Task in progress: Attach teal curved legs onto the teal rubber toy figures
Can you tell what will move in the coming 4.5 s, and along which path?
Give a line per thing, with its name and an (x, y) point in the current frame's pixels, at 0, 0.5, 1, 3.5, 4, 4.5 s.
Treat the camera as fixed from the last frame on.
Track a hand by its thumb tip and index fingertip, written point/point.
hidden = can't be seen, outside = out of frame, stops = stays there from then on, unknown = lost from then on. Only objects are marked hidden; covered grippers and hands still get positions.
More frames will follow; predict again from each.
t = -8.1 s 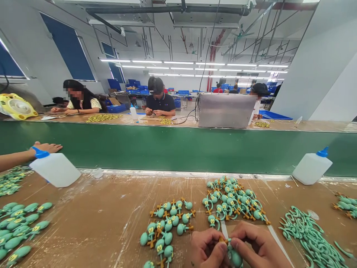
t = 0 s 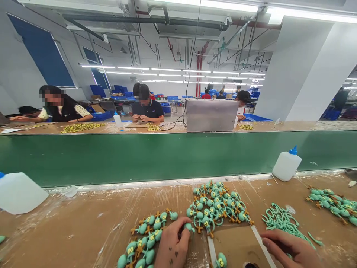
teal toy figure: (188, 228) (195, 224) stops
teal toy figure: hidden hidden (173, 223) hidden hidden (182, 227)
left hand: (186, 225)/(193, 225) (180, 221)/(186, 216) (174, 224)/(177, 218) unknown

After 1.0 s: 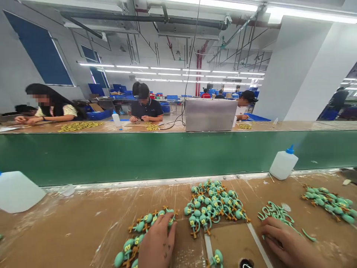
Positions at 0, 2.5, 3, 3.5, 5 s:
teal toy figure: (171, 221) hidden hidden (180, 225) hidden

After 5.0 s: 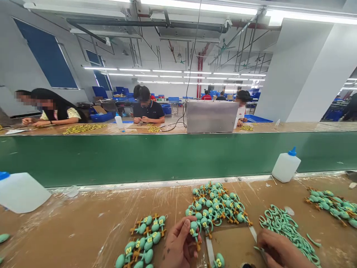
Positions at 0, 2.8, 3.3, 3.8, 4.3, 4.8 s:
teal toy figure: (195, 232) (208, 247) (209, 249) (211, 252) (180, 213) (180, 208)
left hand: (194, 221)/(195, 220) (209, 241)/(211, 233) (210, 243)/(212, 236) (210, 247)/(212, 237) (183, 214)/(182, 207) (173, 221)/(177, 204)

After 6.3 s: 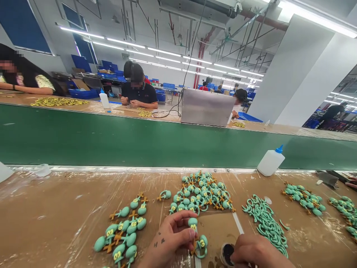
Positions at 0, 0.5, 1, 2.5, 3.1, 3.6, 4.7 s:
teal toy figure: (193, 228) (194, 228) (196, 234) (169, 205) (165, 210) hidden hidden
teal curved leg: (236, 238) (228, 253) (208, 234) hidden hidden hidden hidden
left hand: (200, 230)/(196, 217) (196, 226)/(195, 216) (195, 231)/(197, 221) (168, 204)/(168, 197) (139, 214)/(151, 204) (163, 210)/(171, 206) (163, 204)/(165, 198)
right hand: (237, 261)/outside (230, 253)/(227, 258) (210, 239)/(203, 235) (273, 248)/(259, 248) unknown

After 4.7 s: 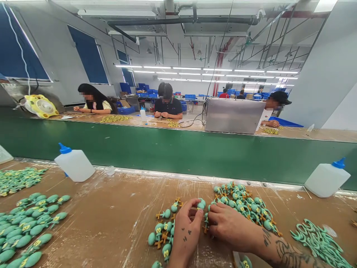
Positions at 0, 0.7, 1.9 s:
teal toy figure: (201, 205) (201, 205) (216, 224)
left hand: (201, 208)/(202, 203) (202, 209)/(202, 203) (216, 227)/(213, 217)
right hand: (212, 234)/(217, 236) (216, 241)/(220, 241) (229, 236)/(227, 234)

